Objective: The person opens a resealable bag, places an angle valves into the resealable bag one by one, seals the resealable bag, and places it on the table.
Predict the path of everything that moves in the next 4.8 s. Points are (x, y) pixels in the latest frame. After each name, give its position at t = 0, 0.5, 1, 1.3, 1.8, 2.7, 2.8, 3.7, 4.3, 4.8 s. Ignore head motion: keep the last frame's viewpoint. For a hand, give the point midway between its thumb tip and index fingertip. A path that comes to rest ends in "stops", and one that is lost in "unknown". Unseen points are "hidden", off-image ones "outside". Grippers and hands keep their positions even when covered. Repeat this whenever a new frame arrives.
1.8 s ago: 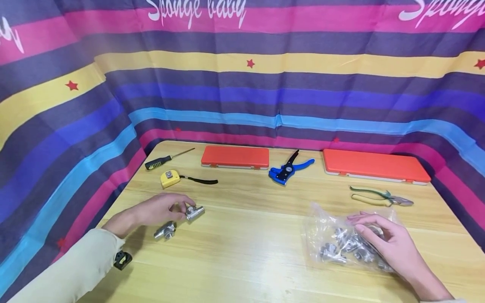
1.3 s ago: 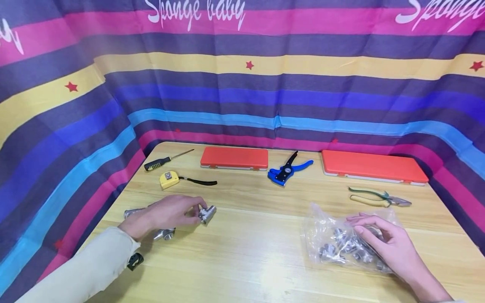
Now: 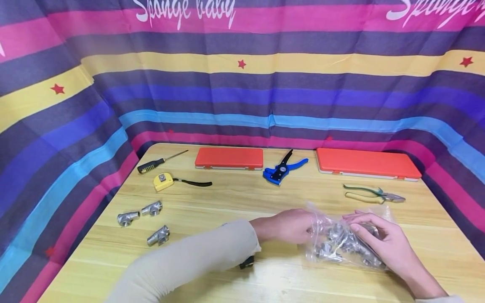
metal angle valve: (158, 236) (158, 236) (158, 236) (158, 236) (192, 225) (324, 226) (325, 228) hidden hidden hidden
left hand: (328, 237) (255, 220) (164, 231) (147, 247) (181, 230) (318, 235) (322, 236) (223, 209) (152, 206) (144, 215)

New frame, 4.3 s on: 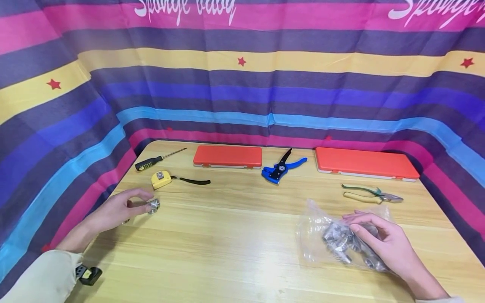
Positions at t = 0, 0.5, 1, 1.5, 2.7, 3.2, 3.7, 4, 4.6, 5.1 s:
metal angle valve: (152, 205) (150, 207) (194, 207) (283, 224) hidden hidden hidden hidden hidden hidden
metal angle valve: (124, 217) (124, 217) (124, 217) (124, 217) (124, 217) (124, 217) (125, 215) (143, 211) (245, 209) (321, 225)
left hand: (150, 204) (141, 214) (186, 212) (277, 226) (224, 213) (137, 206) (116, 222) (134, 215) (239, 213) (312, 234)

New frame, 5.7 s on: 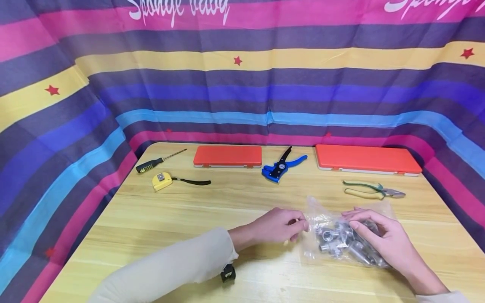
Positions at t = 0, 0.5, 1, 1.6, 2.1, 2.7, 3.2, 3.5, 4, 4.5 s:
clear resealable bag: (347, 235) (346, 233) (344, 233) (345, 231) (322, 215) (287, 201) (282, 205) (282, 206) (281, 208) (279, 210)
left hand: (310, 234) (317, 264) (312, 266) (308, 259) (275, 206) (247, 175) (248, 175) (248, 177) (243, 185) (238, 182)
right hand: (352, 225) (349, 223) (326, 207) (316, 199) (336, 178) (327, 174) (327, 183) (327, 185) (332, 189) (329, 190)

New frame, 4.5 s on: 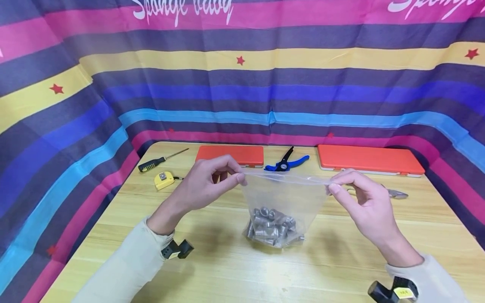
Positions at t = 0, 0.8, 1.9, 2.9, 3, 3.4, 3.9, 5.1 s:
left hand: (241, 181) (244, 183) (244, 177) (245, 183) (247, 184) (246, 182) (251, 184) (245, 185)
right hand: (332, 190) (332, 191) (331, 189) (250, 184) (252, 185) (259, 184) (266, 185) (268, 187)

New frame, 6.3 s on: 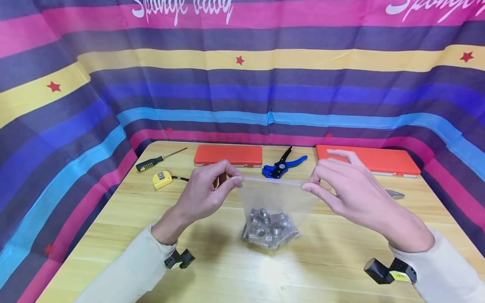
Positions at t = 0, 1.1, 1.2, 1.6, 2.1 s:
clear resealable bag: (274, 211) (271, 211) (271, 211) (274, 221) (275, 230)
left hand: (239, 182) (232, 182) (231, 183) (230, 192) (241, 184)
right hand: (306, 191) (319, 191) (319, 191) (324, 196) (309, 195)

